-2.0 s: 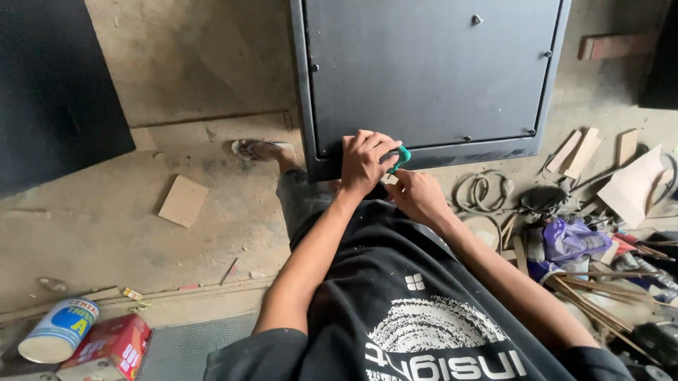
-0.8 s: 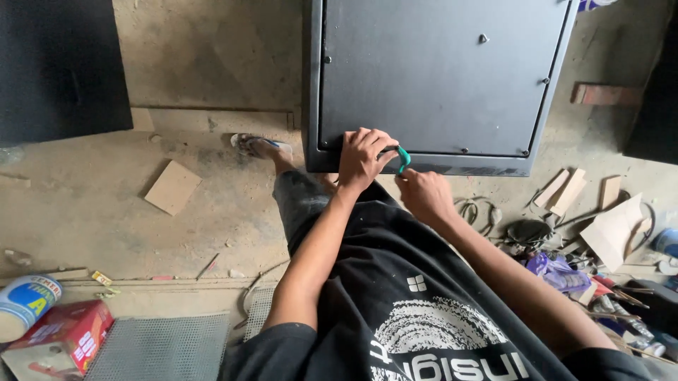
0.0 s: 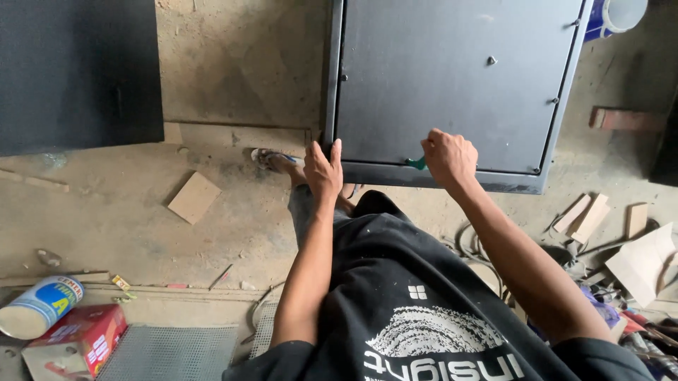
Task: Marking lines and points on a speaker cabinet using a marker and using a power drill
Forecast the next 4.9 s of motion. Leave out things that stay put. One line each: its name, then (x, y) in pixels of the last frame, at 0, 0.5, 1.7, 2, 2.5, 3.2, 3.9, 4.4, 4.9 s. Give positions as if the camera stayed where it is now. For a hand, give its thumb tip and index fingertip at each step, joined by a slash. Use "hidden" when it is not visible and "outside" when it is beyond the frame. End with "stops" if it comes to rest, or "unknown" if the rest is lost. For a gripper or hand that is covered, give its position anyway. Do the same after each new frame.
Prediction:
green T-handle hex key: (420, 163) (414, 164) (424, 167) (413, 170) (400, 155) (411, 163) (406, 168) (423, 155) (417, 171)
left hand: (337, 141)/(322, 147) (340, 152)/(331, 141) (271, 227)/(269, 231) (282, 232)/(278, 234) (267, 220)/(259, 220) (266, 256)/(260, 254) (238, 269)/(235, 265) (306, 284)/(301, 282) (315, 259)/(308, 257)
right hand: (427, 145)/(431, 149) (409, 184)/(412, 180) (438, 160)/(437, 164) (401, 196)/(410, 196) (407, 164)/(414, 170) (426, 168)/(410, 156) (421, 185)/(408, 162) (419, 144)/(427, 119) (377, 209)/(364, 193)

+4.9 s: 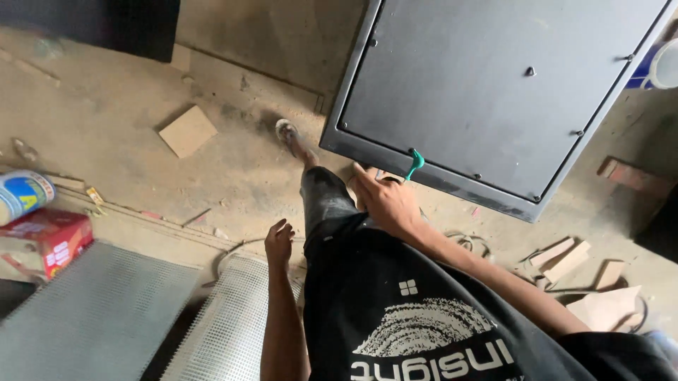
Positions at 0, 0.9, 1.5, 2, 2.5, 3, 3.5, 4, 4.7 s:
green T-handle hex key: (415, 163) (421, 141) (412, 152) (415, 160) (410, 187) (442, 189) (347, 297) (418, 197) (425, 160)
left hand: (290, 224)/(284, 220) (216, 151)/(215, 149) (228, 194)/(226, 186) (261, 263)/(263, 258) (169, 85)/(176, 81) (197, 48)/(209, 44) (345, 128)/(345, 104) (395, 135)/(397, 90) (402, 140)/(402, 87)
right hand: (364, 190)/(355, 170) (401, 139)/(418, 158) (423, 164)/(415, 147) (407, 162)/(426, 154) (405, 174)/(404, 196) (447, 172)/(425, 184) (343, 278)/(332, 292) (411, 190)/(413, 203) (415, 159)/(424, 166)

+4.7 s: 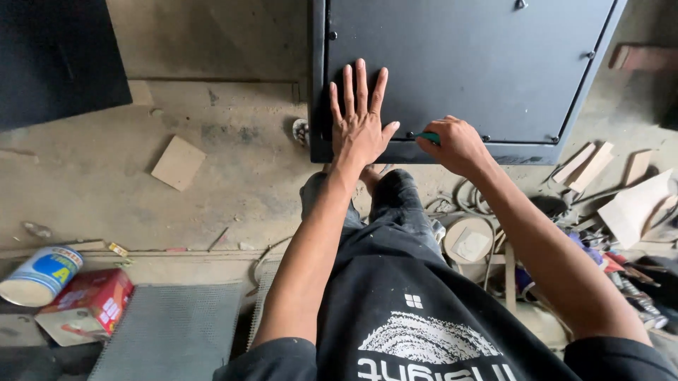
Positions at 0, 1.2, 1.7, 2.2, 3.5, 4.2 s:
green T-handle hex key: (429, 137) (419, 146) (443, 160) (507, 148) (498, 146) (503, 143)
right hand: (419, 139)/(430, 143) (406, 146)/(427, 151) (425, 146)/(435, 154) (493, 150)/(496, 147) (499, 148)/(505, 144) (487, 138)/(490, 157)

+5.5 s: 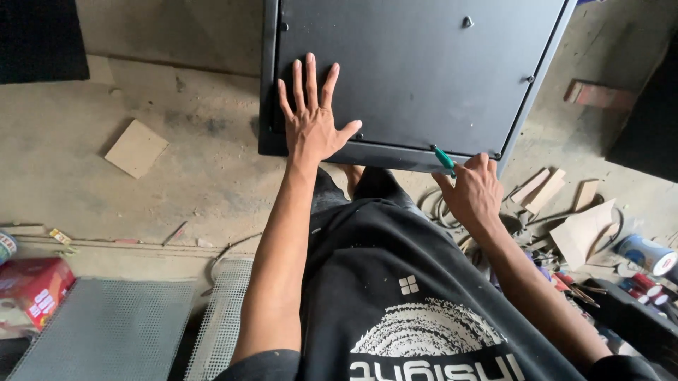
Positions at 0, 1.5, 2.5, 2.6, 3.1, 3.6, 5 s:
left hand: (361, 122)/(335, 65) (392, 163)/(396, 153) (312, 242)/(306, 237) (318, 250)/(315, 244) (296, 235)/(293, 230) (248, 222)/(248, 218) (256, 213)/(258, 210)
right hand: (434, 176)/(457, 176) (431, 156)/(438, 149) (442, 155)/(444, 159) (437, 153)/(444, 157) (449, 158)/(454, 157) (454, 163)/(454, 164) (442, 161)/(437, 156)

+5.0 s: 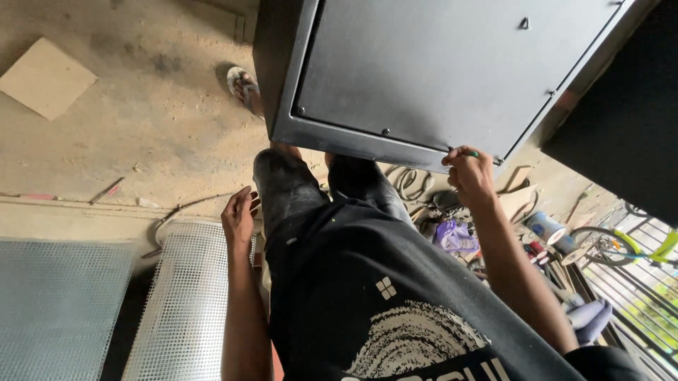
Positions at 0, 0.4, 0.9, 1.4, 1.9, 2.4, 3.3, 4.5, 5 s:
green T-handle hex key: (469, 155) (462, 170) (465, 157) (467, 162) (463, 171) (467, 157) (461, 164) stops
left hand: (245, 194)/(245, 189) (238, 199)/(236, 191) (283, 231)/(276, 224) (277, 219)/(269, 210) (256, 211)/(249, 204) (261, 228)/(255, 220) (246, 212)/(241, 204) (252, 203)/(246, 196) (244, 208)/(239, 201)
right hand: (454, 161)/(451, 157) (483, 185)/(472, 158) (485, 148)/(474, 136) (475, 171)/(489, 169) (459, 200)/(483, 162) (490, 155)/(480, 144) (495, 137)/(502, 141) (479, 137)/(453, 170) (476, 136)/(469, 164)

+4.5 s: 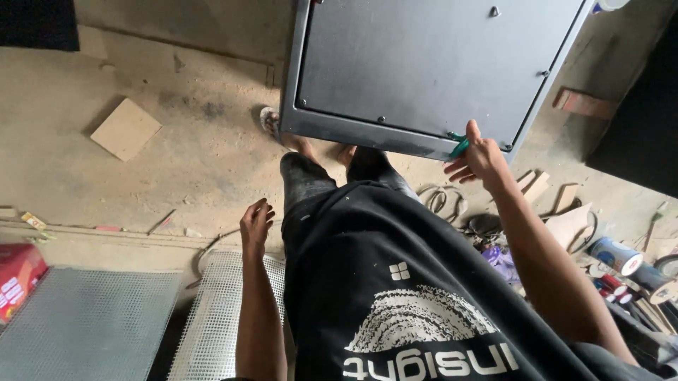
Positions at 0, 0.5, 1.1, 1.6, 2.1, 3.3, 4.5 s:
right hand: (470, 120)/(454, 159) (469, 122)/(468, 152) (456, 140)/(453, 173) (459, 165)/(457, 149) (463, 154)/(476, 103) (473, 132)/(470, 128) (444, 144)/(459, 122)

